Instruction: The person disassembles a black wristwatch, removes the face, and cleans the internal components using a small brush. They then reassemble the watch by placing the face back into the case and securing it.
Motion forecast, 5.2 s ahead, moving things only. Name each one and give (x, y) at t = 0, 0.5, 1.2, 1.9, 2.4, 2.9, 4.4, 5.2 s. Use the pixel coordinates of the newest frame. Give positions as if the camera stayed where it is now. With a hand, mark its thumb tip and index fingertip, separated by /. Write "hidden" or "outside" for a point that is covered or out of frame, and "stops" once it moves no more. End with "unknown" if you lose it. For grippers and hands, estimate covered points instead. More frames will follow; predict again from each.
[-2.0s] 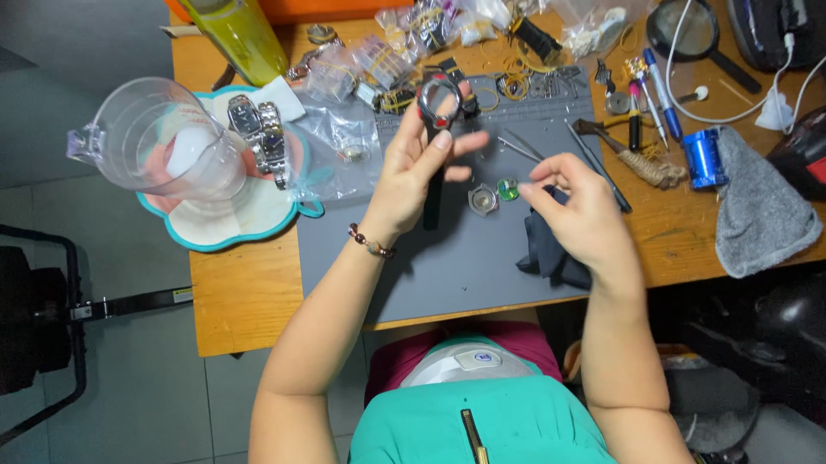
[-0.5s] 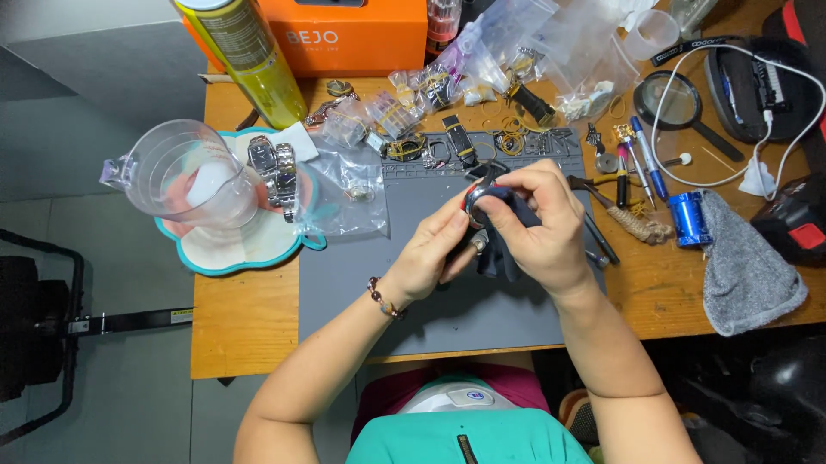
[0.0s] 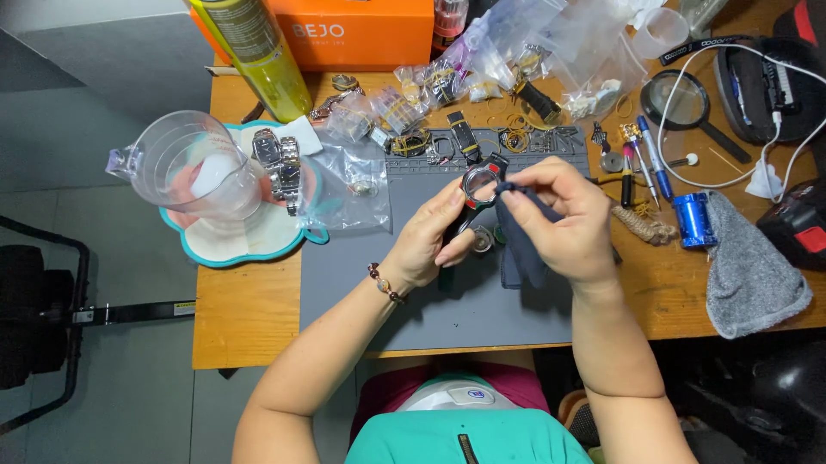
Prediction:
black wristwatch case with strap: (480, 186) (490, 203) (487, 187) (488, 190) (478, 191) (494, 208) (468, 176) (402, 144)
dark navy cleaning cloth: (523, 245) (514, 235) (510, 245) (508, 255) (498, 229) (539, 222) (583, 212) (611, 255)
left hand: (460, 198)/(484, 175) (476, 215)/(499, 193) (475, 210)/(497, 177) (464, 212)/(487, 177) (456, 199)/(479, 176) (473, 216)/(497, 180) (464, 193)/(481, 172) (372, 162)/(417, 137)
right hand: (509, 191)/(515, 180) (498, 186)/(499, 182) (494, 193)/(508, 177) (487, 207)/(517, 189) (473, 203)/(489, 172) (557, 157)/(545, 145) (650, 125)/(620, 172) (601, 201)/(600, 192)

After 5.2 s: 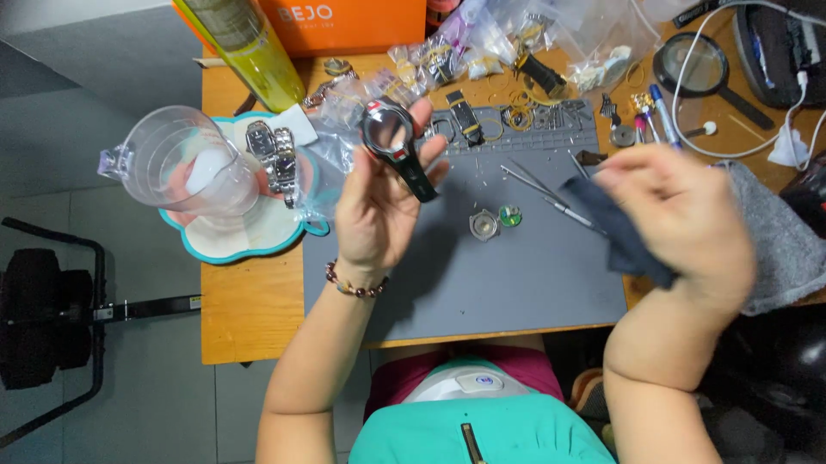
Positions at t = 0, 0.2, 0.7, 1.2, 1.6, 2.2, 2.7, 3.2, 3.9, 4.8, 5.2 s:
black wristwatch case with strap: (387, 129) (376, 123) (445, 187) (443, 193) (443, 203) (444, 197) (448, 197) stops
dark navy cleaning cloth: (619, 235) (704, 217) (724, 226) stops
round green watch module: (510, 215) (510, 215) (510, 215) (510, 215) (510, 215) (509, 217) (515, 209) (541, 220) (565, 228) (549, 205) (551, 207)
pink-bristled brush with black handle: (640, 130) (640, 130) (640, 130) (640, 130) (640, 130) (640, 130) (640, 130) (640, 130) (640, 130) (644, 223) (638, 263)
left hand: (359, 149)/(405, 120) (353, 143)/(391, 102) (459, 169)/(453, 162) (441, 165)/(462, 168) (447, 188)/(449, 160) (436, 184)/(447, 154) (431, 181)/(440, 152) (505, 258)/(515, 251) (550, 235)/(570, 202) (537, 211)/(555, 181) (537, 213)/(557, 184)
right hand: (608, 178)/(607, 168) (698, 153)/(714, 165) (472, 212)/(495, 218) (451, 256)/(454, 281) (482, 257)/(476, 231) (509, 228)/(514, 194) (515, 219)/(527, 185) (536, 232)/(573, 195) (658, 151)/(680, 140) (595, 211)/(605, 195) (589, 232)/(601, 234)

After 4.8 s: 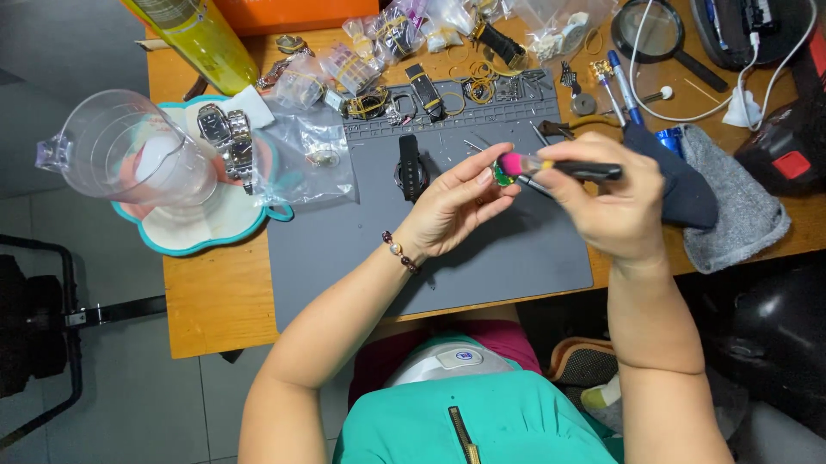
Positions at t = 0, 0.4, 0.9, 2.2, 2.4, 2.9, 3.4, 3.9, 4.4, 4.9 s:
round green watch module: (502, 171) (503, 173) (510, 185) (510, 187) (507, 183) (509, 185) (511, 182) (498, 177) (503, 173) (507, 183)
pink-bristled brush with black handle: (559, 168) (557, 196) (552, 162) (583, 172) (580, 182) (556, 190) (588, 183) (554, 192) (552, 193) (580, 178)
left hand: (489, 178)/(507, 148) (489, 180)/(509, 150) (493, 189)/(516, 162) (492, 184)/(516, 164) (490, 182)/(516, 161) (494, 186)/(516, 167) (495, 186)/(518, 162) (484, 178)/(499, 159) (494, 178)/(512, 155) (495, 181)/(517, 165)
right hand: (538, 172)/(547, 155) (532, 192)/(543, 193) (537, 154)/(542, 157) (566, 156)/(569, 174) (555, 170)/(560, 191) (534, 174)/(534, 183) (567, 165)/(569, 181) (533, 182)/(533, 183) (530, 179)/(532, 182) (567, 153)/(564, 175)

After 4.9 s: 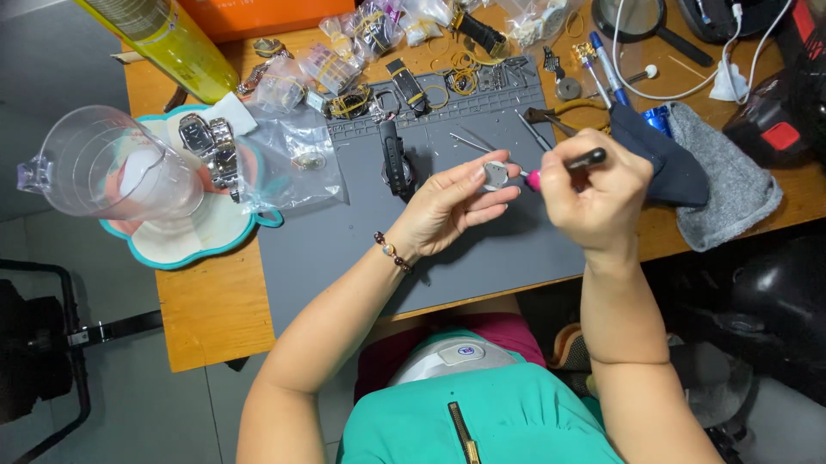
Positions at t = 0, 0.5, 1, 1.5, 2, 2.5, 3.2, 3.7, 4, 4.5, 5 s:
pink-bristled brush with black handle: (565, 166) (533, 156) (552, 166) (575, 153) (545, 159) (553, 162) (571, 186) (562, 172) (587, 159) (559, 154) (559, 161)
left hand: (482, 174)/(504, 157) (479, 171)/(503, 152) (474, 164)/(496, 143) (481, 170)/(494, 144) (483, 172)/(494, 145) (471, 161)/(493, 147) (501, 192)/(502, 154) (501, 194)/(501, 155) (497, 186)/(499, 148) (496, 188)/(500, 154) (477, 163)/(487, 145)
right hand: (552, 141)/(550, 164) (521, 141)/(527, 157) (528, 152)/(532, 171) (558, 133)/(554, 151) (522, 144)/(525, 156) (538, 149)/(538, 152) (550, 167)/(549, 177) (540, 154)/(541, 165) (568, 140)/(565, 156) (537, 135)/(540, 152) (541, 148)/(541, 153)

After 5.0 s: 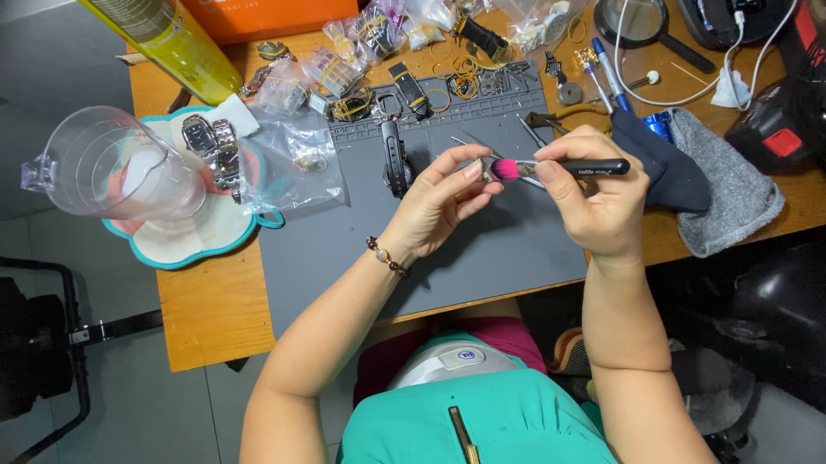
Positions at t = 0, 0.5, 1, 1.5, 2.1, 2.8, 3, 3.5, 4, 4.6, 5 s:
black wristwatch case with strap: (396, 162) (396, 162) (396, 162) (396, 162) (396, 162) (396, 162) (396, 162) (396, 162) (396, 162) (376, 148) (358, 130)
round green watch module: (488, 169) (487, 169) (484, 168) (481, 165) (481, 162) (496, 176) (500, 177) (492, 164) (386, 205) (409, 233) (421, 225)
pink-bristled brush with black handle: (559, 168) (567, 154) (549, 188) (563, 186) (572, 188) (594, 121) (585, 104) stops
left hand: (478, 168)/(488, 150) (477, 161)/(490, 155) (474, 163)/(487, 155) (469, 164)/(482, 156) (471, 165)/(478, 158) (487, 181)/(495, 159) (491, 186)/(491, 160) (460, 169)/(463, 146) (348, 129)/(349, 128) (390, 172)/(379, 97) (386, 168)/(362, 96)
right hand: (541, 154)/(541, 159) (556, 141)/(552, 145) (525, 175)/(527, 186) (561, 174)/(554, 172) (562, 179)/(560, 175) (586, 82)/(616, 86) (506, 164)/(498, 152) (500, 160)/(493, 153) (388, 200)/(384, 199) (421, 232)/(407, 229) (414, 234)/(401, 237)

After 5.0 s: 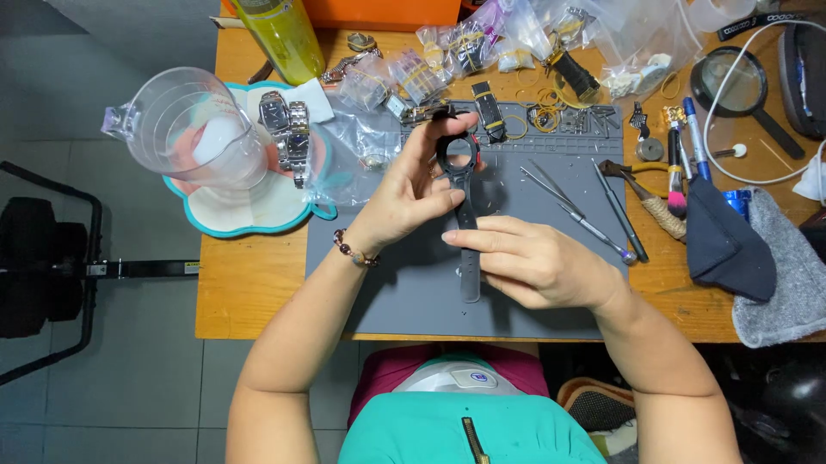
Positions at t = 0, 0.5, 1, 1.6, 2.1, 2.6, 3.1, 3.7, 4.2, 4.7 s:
black wristwatch case with strap: (458, 156) (473, 175) (488, 193) (486, 195) (488, 190) (485, 197) (484, 204) (488, 198) stops
round green watch module: (494, 263) (508, 255) (485, 190) (485, 189) (487, 185) (483, 191) stops
left hand: (466, 194)/(460, 118) (477, 215)/(464, 115) (489, 227)/(486, 132) (489, 229)/(492, 135) (491, 221)/(487, 123) (489, 226)/(488, 135) (486, 231)/(499, 146) (491, 231)/(497, 142) (492, 227)/(496, 134) (486, 225)/(492, 133)
right hand: (483, 269)/(469, 269) (520, 255)/(514, 243) (495, 190)/(495, 176) (494, 185)/(495, 176) (496, 177)/(506, 172) (497, 184)/(495, 179) (490, 189)/(497, 187) (493, 191)/(503, 189) (501, 186)/(505, 187) (480, 201)/(499, 182)

